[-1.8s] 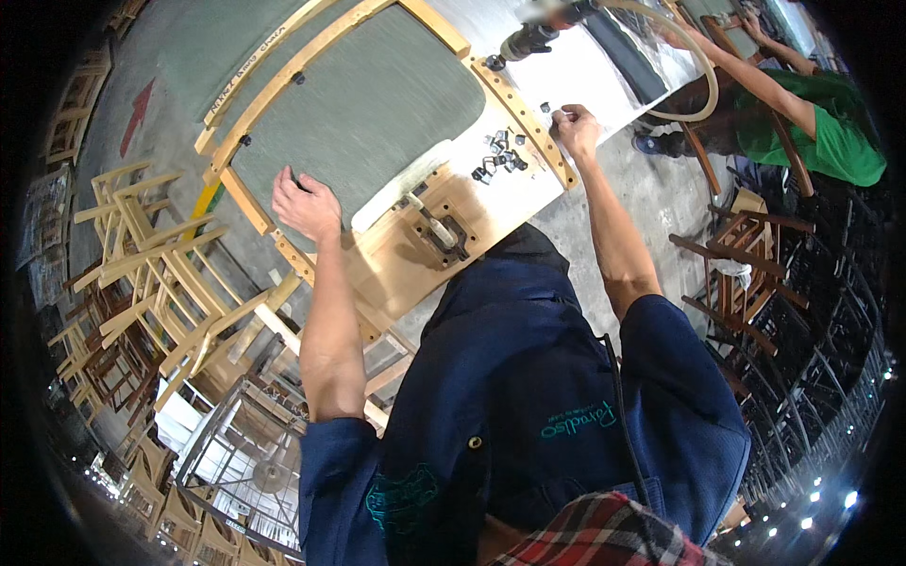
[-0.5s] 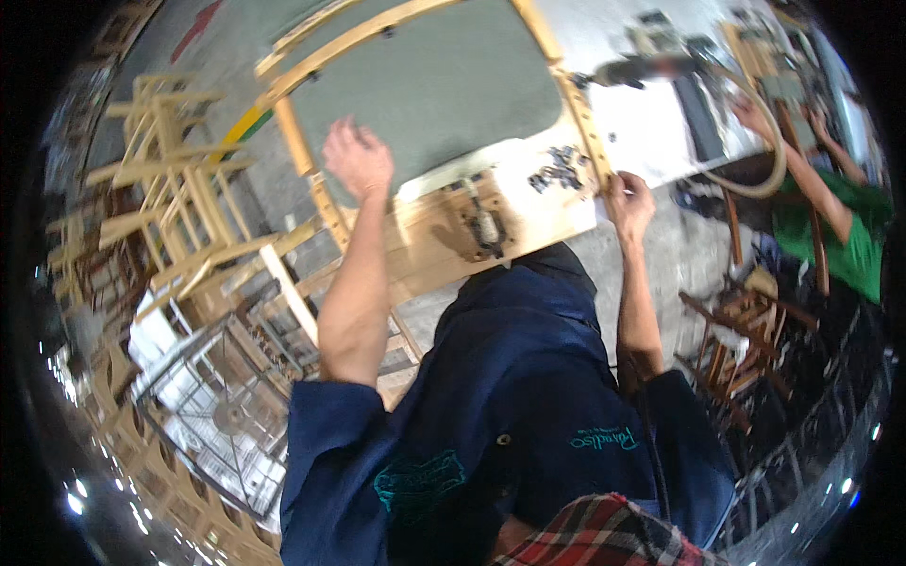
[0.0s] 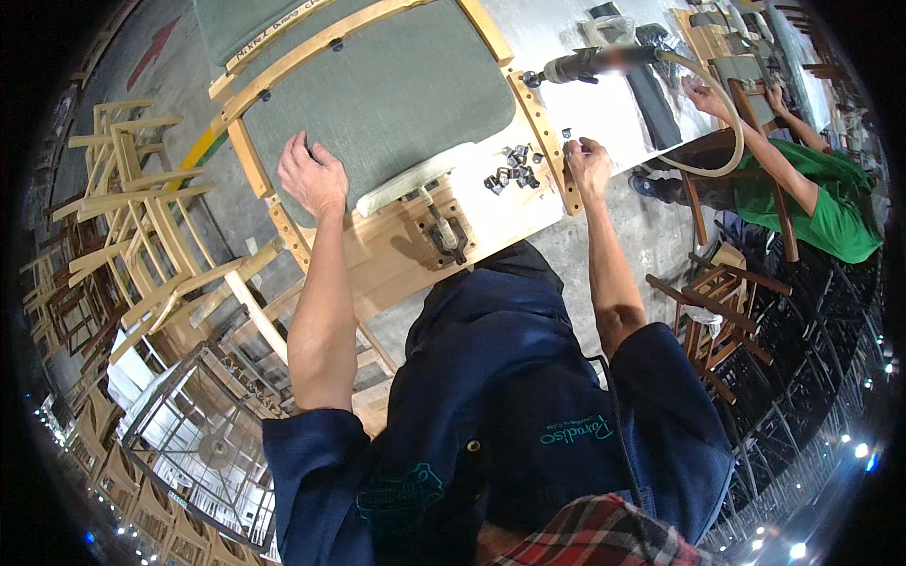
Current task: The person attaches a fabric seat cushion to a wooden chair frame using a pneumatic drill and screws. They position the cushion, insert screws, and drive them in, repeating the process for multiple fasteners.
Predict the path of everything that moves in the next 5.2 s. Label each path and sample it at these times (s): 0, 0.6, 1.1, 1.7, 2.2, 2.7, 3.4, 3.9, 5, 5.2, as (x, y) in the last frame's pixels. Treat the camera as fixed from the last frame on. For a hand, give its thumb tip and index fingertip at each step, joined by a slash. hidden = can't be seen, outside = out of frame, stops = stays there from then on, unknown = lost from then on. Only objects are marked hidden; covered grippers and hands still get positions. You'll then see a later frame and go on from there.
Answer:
small black clip: (585, 147) (480, 92) (435, 58) (416, 12) stops
left hand: (318, 145)/(300, 133) (327, 147)/(308, 135) (325, 148)/(308, 135) (324, 152)/(306, 138) (323, 152)/(305, 137) (314, 145)/(295, 133) (352, 189)/(324, 170) (351, 198)/(326, 180) stops
right hand: (574, 143)/(579, 141) (491, 99)/(491, 89) (456, 65)/(453, 53) (428, 13)/(441, 11) (440, 15)/(448, 12) (490, 228)/(491, 221) (544, 196)/(545, 186) (536, 145)/(533, 136) (543, 152)/(542, 143) (540, 152)/(537, 142)

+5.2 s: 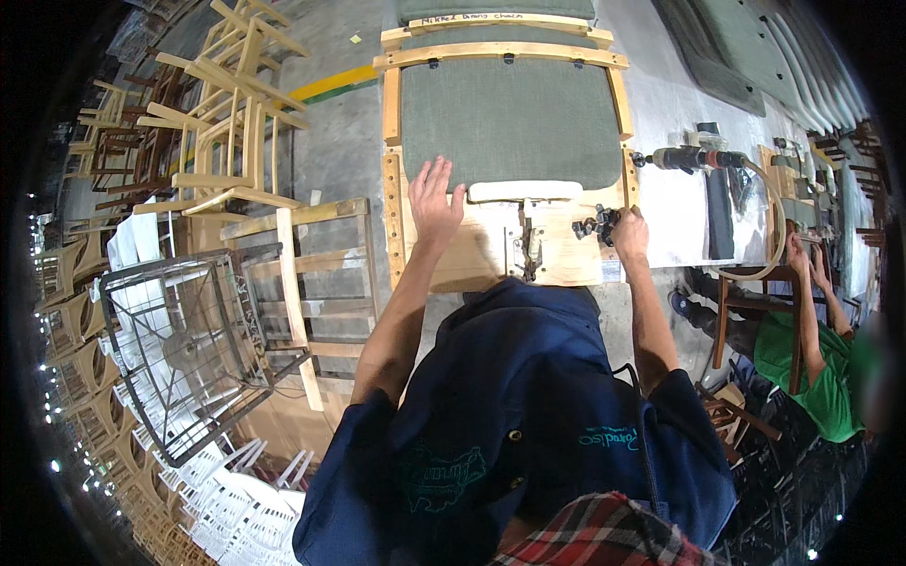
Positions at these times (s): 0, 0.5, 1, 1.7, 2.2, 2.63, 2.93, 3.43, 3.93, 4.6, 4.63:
right hand: (619, 224)/(620, 215) (618, 226)/(620, 208) (627, 235)/(629, 229) (616, 224)/(617, 218) (618, 229)/(622, 222) (624, 235)/(629, 229) (626, 234)/(629, 228) (621, 252)/(619, 248) (622, 263)/(623, 260) (621, 213)/(629, 216) (628, 225)/(636, 226)

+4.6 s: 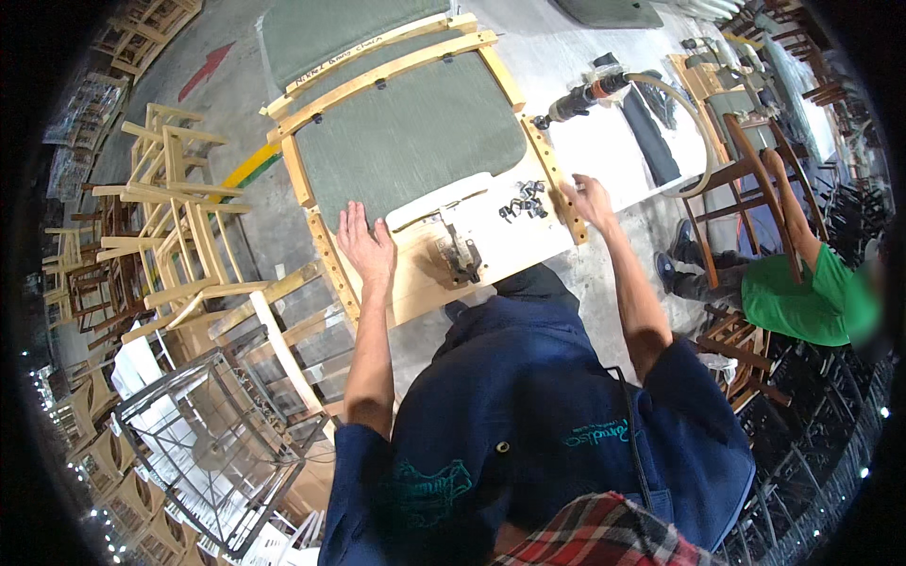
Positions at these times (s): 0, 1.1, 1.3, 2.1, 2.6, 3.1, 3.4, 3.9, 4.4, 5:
handful of black screws: hidden hidden hidden hidden hidden hidden hidden (669, 112) (671, 125) (761, 101)
left hand: (376, 221)/(355, 203) (535, 371)/(531, 367) (528, 366)/(527, 359) (522, 361)/(528, 353) (517, 345)/(516, 340) (519, 357)/(525, 356) (513, 348)/(517, 342) (517, 348)/(520, 344) (515, 360)/(519, 357) (457, 338)/(459, 340)
right hand: (559, 183)/(570, 180) (663, 109)/(665, 103) (656, 100)/(661, 97) (651, 112)/(653, 103) (650, 117)/(653, 105) (648, 121)/(649, 112) (651, 114)/(652, 110) (659, 106)/(663, 114) (669, 116)/(668, 114) (764, 101)/(759, 91)

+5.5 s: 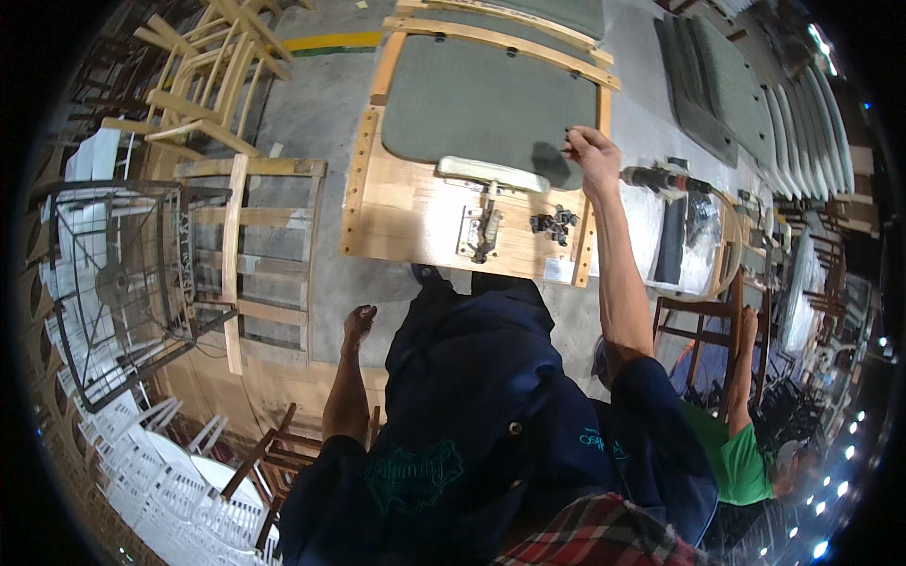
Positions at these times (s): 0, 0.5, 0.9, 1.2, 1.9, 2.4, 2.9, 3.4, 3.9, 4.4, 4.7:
handful of black screws: (571, 137) (512, 119) (514, 117) (516, 119) (518, 118) (528, 124) (540, 124) (556, 136) (533, 135) (551, 138) (573, 151)
left hand: (374, 307)/(370, 308) (384, 339)/(382, 337) (378, 305)/(372, 304) (381, 296)/(375, 296) (389, 313)/(381, 313) (390, 307)/(385, 308) (385, 308)/(379, 309) (382, 302)/(381, 302) stops
right hand: (570, 132)/(569, 129) (521, 113)/(517, 110) (532, 129)/(536, 123) (508, 128)/(523, 109) (515, 120)/(518, 110) (524, 125)/(525, 120) (538, 120)/(538, 116) (563, 123)/(557, 124) (526, 128)/(535, 130) (549, 127)/(547, 134) (582, 135)/(579, 141)

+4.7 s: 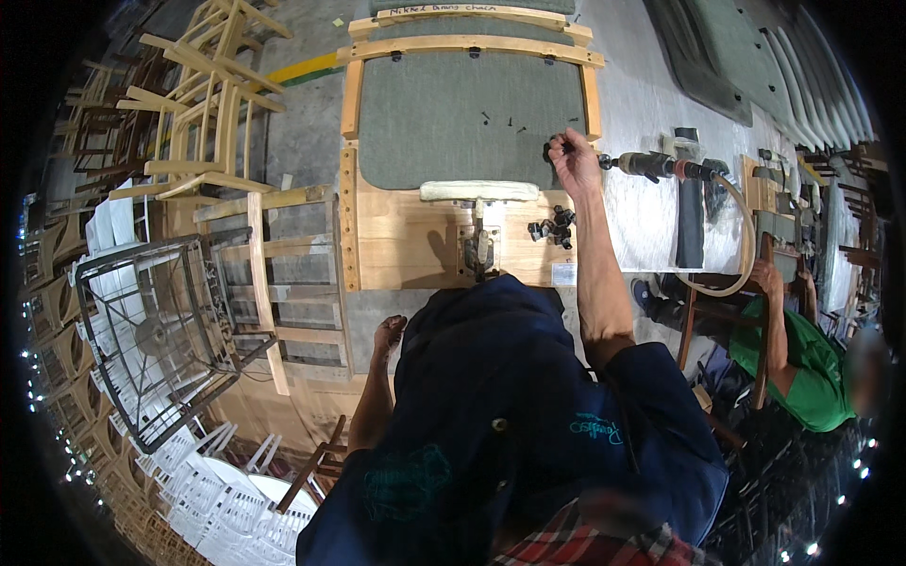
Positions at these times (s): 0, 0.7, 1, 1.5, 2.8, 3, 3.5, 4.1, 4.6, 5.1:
pneumatic drill with hose: (661, 166) (661, 166) (661, 166) (661, 166) (661, 166) (661, 166) (661, 166) (661, 166) (655, 166) (695, 159)
handful of black screws: (562, 146) (578, 128) (580, 124) (581, 130) (609, 208) stops
single black screw: hidden hidden hidden (481, 117) (472, 125) (473, 124) (465, 126) (464, 161) (473, 154) (480, 158)
left hand: (404, 316)/(405, 317) (389, 323)/(390, 322) (398, 318)/(398, 318) (396, 327)/(395, 328) (477, 126)/(473, 121) (476, 127)/(473, 120) (470, 126)/(468, 123) (467, 160)/(470, 159) (469, 153)/(474, 152) (481, 155)/(487, 156)
right hand: (567, 127)/(565, 134) (578, 130)/(576, 117) (581, 125)/(578, 119) (584, 116)/(573, 120) (603, 208)/(603, 208) (605, 211)/(604, 207) (624, 229)/(631, 214) (615, 224)/(616, 225) (624, 170)/(646, 158) (658, 147)/(672, 140)

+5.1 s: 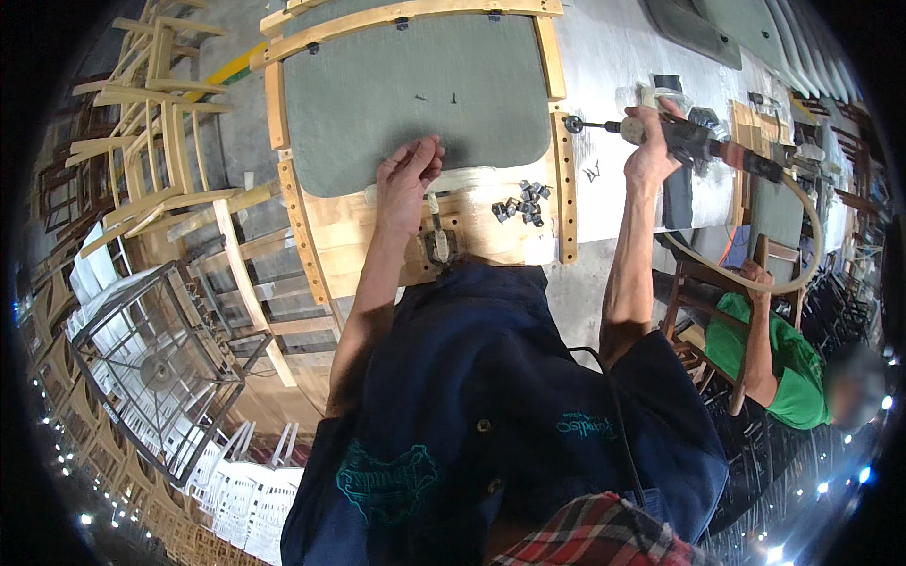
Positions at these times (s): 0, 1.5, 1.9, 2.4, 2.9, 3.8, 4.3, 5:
pneumatic drill with hose: (687, 137) (653, 223) (673, 126) (661, 33) (618, 4) outside outside outside
single black screw: (432, 140) (494, 151) (516, 76) (522, 31) (489, 16) (493, 19) stops
left hand: (428, 143)/(437, 141) (472, 143)/(492, 148) (499, 69)/(507, 78) (494, 36)/outside (498, 27)/outside stops
right hand: (641, 110)/(659, 99) (634, 184)/(642, 160) (662, 97)/(660, 77) (633, 14)/(641, 6) outside outside outside outside

